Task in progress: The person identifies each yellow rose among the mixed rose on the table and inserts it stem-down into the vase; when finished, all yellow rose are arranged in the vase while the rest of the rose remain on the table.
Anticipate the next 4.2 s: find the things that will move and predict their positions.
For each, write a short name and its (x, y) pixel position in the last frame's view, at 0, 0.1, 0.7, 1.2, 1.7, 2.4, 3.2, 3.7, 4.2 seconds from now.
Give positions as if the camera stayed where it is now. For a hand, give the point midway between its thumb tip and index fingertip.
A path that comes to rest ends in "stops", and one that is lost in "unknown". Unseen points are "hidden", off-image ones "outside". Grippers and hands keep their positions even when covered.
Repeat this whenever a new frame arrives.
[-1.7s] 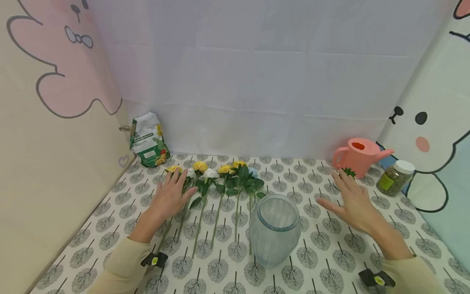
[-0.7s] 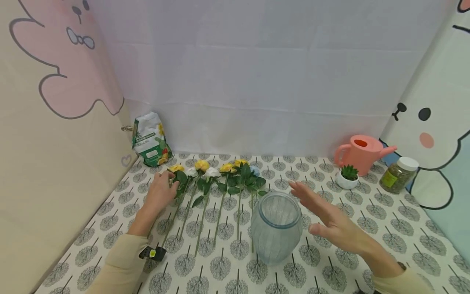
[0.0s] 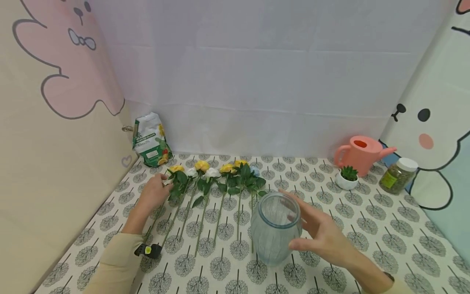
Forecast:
yellow rose: (176, 169) (176, 169) (176, 169) (176, 170) (164, 158) (165, 144) (176, 135) (185, 125) (191, 92)
left hand: (168, 182) (168, 182) (165, 189) (163, 190) (154, 185) (158, 176) (172, 174) (189, 173) (204, 145)

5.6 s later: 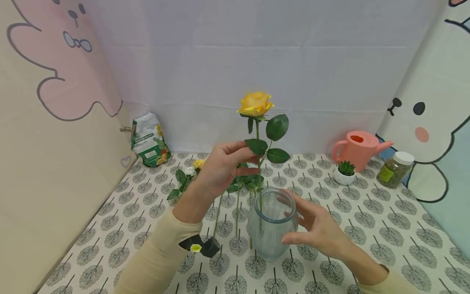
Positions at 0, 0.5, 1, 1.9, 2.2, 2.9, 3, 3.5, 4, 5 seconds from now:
yellow rose: (256, 105) (259, 134) (264, 146) (273, 162) stops
left hand: (256, 151) (261, 168) (263, 172) (272, 180) (268, 181) (248, 172) (240, 167) (200, 156) (192, 173) (192, 173)

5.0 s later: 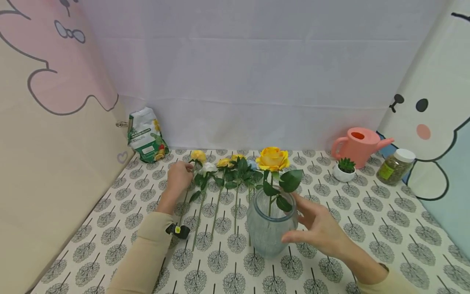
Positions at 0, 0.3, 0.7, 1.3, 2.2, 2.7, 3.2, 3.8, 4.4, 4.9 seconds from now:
yellow rose: (198, 156) (197, 148) (196, 135) (187, 116) (139, 113) (185, 105) (224, 127) (244, 142) (256, 151) (257, 155)
left hand: (191, 170) (191, 164) (194, 155) (193, 140) (172, 130) (211, 133) (237, 155) (254, 168) (260, 174) (261, 171)

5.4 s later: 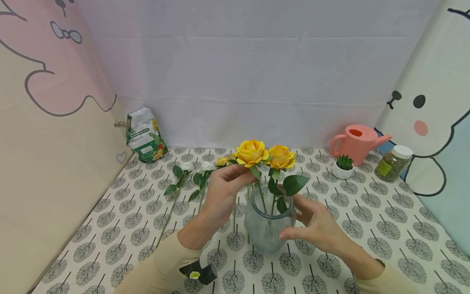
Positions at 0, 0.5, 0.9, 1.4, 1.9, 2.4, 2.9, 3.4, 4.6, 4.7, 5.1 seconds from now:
yellow rose: (251, 153) (258, 162) stops
yellow rose: (222, 162) (222, 162) (222, 162) (222, 162) (222, 162) (222, 162) (222, 162) (223, 162) (217, 144) (217, 141) (211, 131)
left hand: (256, 171) (260, 177) (258, 177) (229, 157) (218, 160) (221, 168) (221, 177) (221, 176) (218, 157) (218, 155) (214, 148)

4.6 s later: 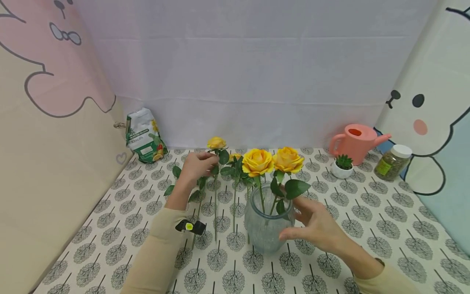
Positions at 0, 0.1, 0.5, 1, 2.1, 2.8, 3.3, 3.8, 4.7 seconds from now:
yellow rose: (216, 144) (216, 141) (210, 131) (181, 115) (151, 120) (185, 129) (207, 131) (221, 135) (245, 148)
left hand: (217, 157) (218, 156) (213, 149) (191, 134) (177, 135) (204, 144) (222, 149) (235, 150) (254, 167)

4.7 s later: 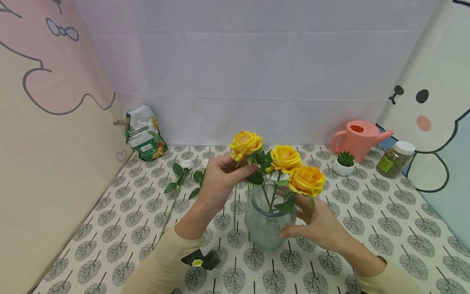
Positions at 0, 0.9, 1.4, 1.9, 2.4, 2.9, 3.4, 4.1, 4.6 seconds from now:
yellow rose: (246, 145) (260, 156) stops
yellow rose: (235, 154) (235, 154) (235, 154) (235, 154) (235, 154) (235, 154) (234, 152) (224, 135) (213, 130)
left hand: (255, 164) (264, 174) (246, 165) (233, 155) (229, 167) (231, 167) (234, 162) (226, 146) (215, 141)

